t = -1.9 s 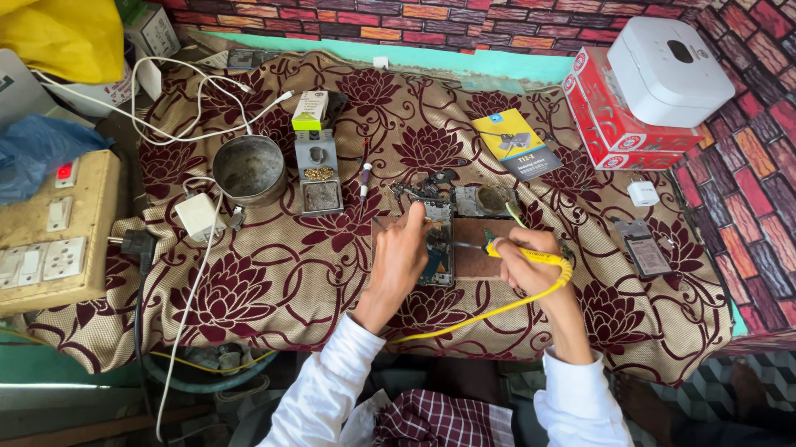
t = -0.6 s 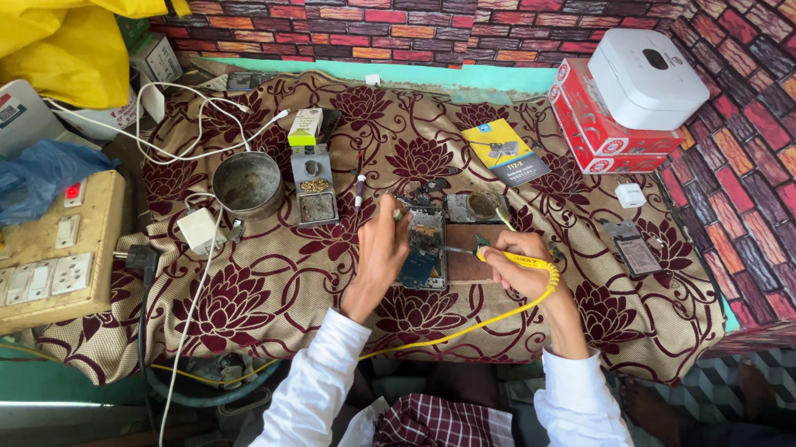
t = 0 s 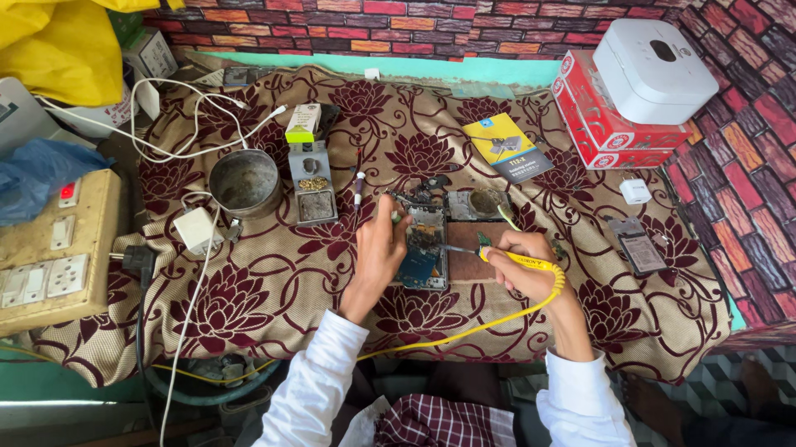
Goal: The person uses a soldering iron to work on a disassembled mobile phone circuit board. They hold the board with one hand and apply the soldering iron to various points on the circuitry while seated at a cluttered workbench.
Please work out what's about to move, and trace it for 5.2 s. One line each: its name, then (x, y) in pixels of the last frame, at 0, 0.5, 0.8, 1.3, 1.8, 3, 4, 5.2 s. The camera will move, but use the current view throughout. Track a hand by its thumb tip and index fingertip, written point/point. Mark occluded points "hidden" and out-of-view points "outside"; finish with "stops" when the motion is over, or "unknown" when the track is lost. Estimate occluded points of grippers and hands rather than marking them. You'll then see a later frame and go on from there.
yellow soldering iron: (502, 257) (507, 257) (501, 260) (505, 256) (509, 257) (512, 261) (486, 287) (503, 257)
right hand: (489, 255)/(499, 266) (493, 250)/(502, 267) (487, 259)/(495, 267) (494, 250)/(503, 265) (497, 249)/(498, 263) (511, 251)/(505, 262) (473, 278)/(486, 293) (492, 251)/(499, 265)

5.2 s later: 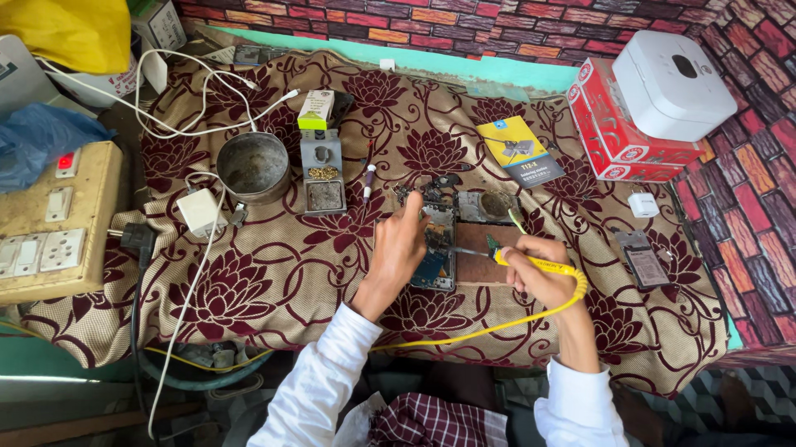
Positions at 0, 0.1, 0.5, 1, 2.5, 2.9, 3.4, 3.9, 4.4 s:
yellow soldering iron: (516, 260) (520, 257) (515, 257) (509, 266) (500, 274) (499, 264) (504, 279) (503, 287) (500, 292)
right hand: (505, 252)/(511, 267) (509, 249)/(516, 265) (501, 251)/(506, 264) (499, 260)/(506, 276) (481, 269)/(498, 283) (485, 254)/(494, 275) (496, 271)/(497, 284) (495, 277)/(499, 292) (490, 282)/(498, 296)

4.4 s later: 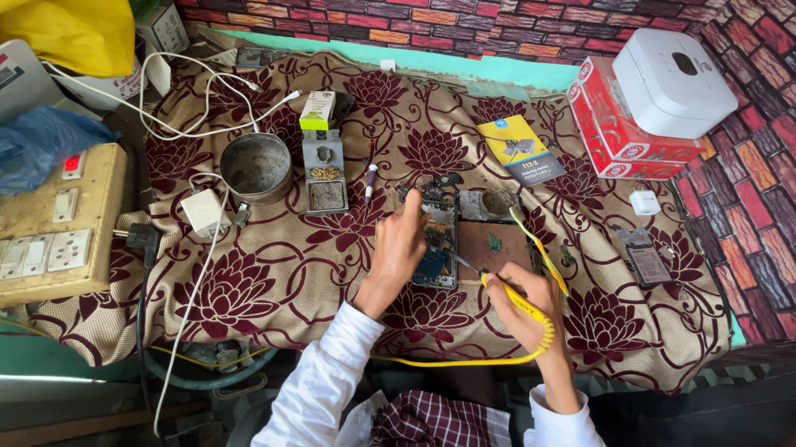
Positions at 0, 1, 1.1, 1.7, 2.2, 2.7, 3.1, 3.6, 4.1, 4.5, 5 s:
yellow soldering iron: (500, 288) (499, 289) (499, 288) (502, 296) (503, 296) (501, 299) (499, 300) (514, 293) (518, 290) (514, 310) (501, 313)
left hand: (419, 219)/(415, 207) (418, 220)/(417, 205) (419, 219)/(416, 205) (413, 220)/(415, 206) (413, 218)/(416, 207) (416, 220)/(416, 205) (415, 220)/(417, 202) (419, 217)/(416, 206) (418, 215)/(417, 206) (402, 224)/(398, 217) (402, 240)/(400, 239)
right hand: (490, 279)/(498, 293) (489, 282)/(498, 295) (488, 280)/(498, 293) (494, 289)/(501, 298) (494, 288)/(501, 301) (490, 290)/(498, 298) (491, 291)/(496, 297) (508, 283)/(509, 292) (512, 281)/(512, 288) (506, 303)/(506, 306) (494, 305)/(494, 314)

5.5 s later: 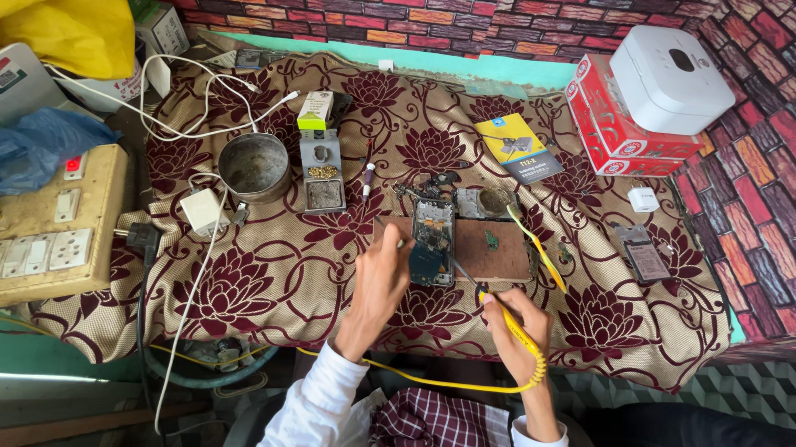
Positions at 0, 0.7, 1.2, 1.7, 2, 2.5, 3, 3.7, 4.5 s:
yellow soldering iron: (495, 308) (494, 303) (492, 304) (489, 299) (488, 301) (479, 294) (486, 278) (476, 274) (486, 263)
small green and white screwdriver: (400, 243) (393, 249) (413, 259) (410, 260) (396, 257) (414, 264) hidden hidden hidden
left hand: (403, 244)/(398, 244) (400, 246)/(391, 249) (409, 260)/(406, 263) (406, 259)/(405, 261) (404, 255)/(398, 253) (413, 268)/(416, 263) (424, 285)/(434, 272) (436, 293)/(445, 274) (424, 287)/(437, 271)
right hand: (488, 299)/(489, 305) (486, 296)/(486, 302) (484, 295)/(483, 301) (479, 289)/(478, 296) (483, 295)/(481, 297) (471, 286)/(474, 295) (477, 270)/(481, 282) (466, 265)/(478, 276) (473, 257)/(479, 269)

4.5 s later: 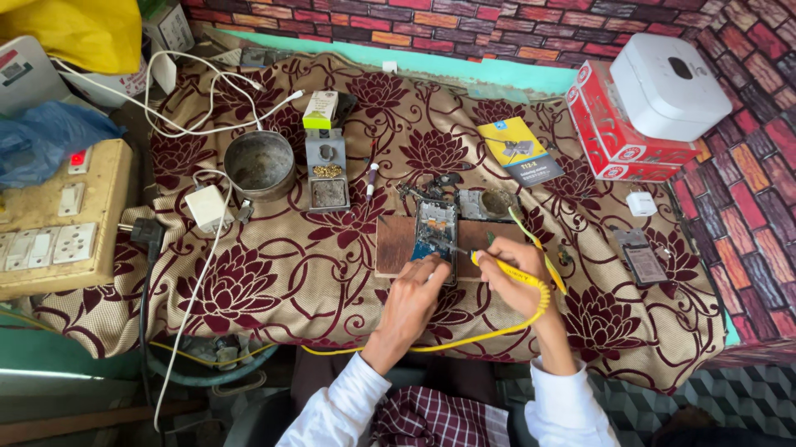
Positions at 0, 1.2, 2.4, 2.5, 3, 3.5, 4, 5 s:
yellow soldering iron: (491, 263) (506, 299) (497, 304) (497, 303) (488, 300) (484, 300) (475, 293) (464, 290)
small green and white screwdriver: hidden hidden hidden hidden (402, 238) (431, 199) (442, 196) (449, 192)
left hand: (429, 286)/(443, 270) (414, 269)/(411, 271) (422, 274)/(427, 271) (430, 274)/(431, 272) (418, 233)/(405, 222) (446, 210)/(439, 191) (451, 205)/(451, 186) (449, 207)/(449, 176)
right hand: (479, 257)/(484, 269) (499, 292)/(497, 297) (492, 296)/(488, 302) (492, 295)/(488, 300) (482, 292)/(482, 301) (477, 291)/(476, 296) (469, 286)/(470, 292) (457, 281)/(461, 287)

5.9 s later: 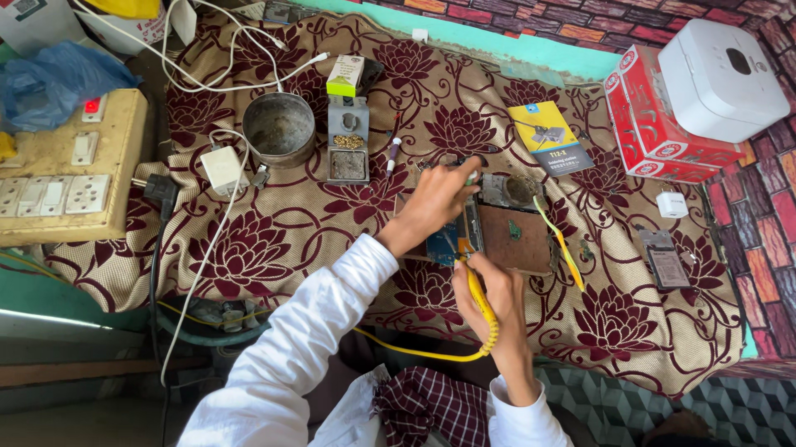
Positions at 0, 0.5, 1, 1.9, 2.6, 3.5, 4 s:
yellow soldering iron: (466, 273) (468, 278) (471, 279) (467, 285) (461, 294) (443, 322) (464, 317)
small green and white screwdriver: (473, 178) (457, 181) hidden hidden hidden (454, 179) (455, 183)
left hand: (473, 191)/(479, 157) (465, 188)/(462, 171) (466, 191)/(466, 179) (464, 193)/(468, 181) (466, 191)/(468, 181) (464, 186)/(459, 183) (464, 189)/(459, 180)
right hand: (459, 263)/(469, 279) (459, 272)/(464, 287) (461, 271)/(467, 286) (458, 281)/(463, 291) (454, 288)/(459, 298) (435, 320)/(441, 318) (456, 313)/(461, 313)

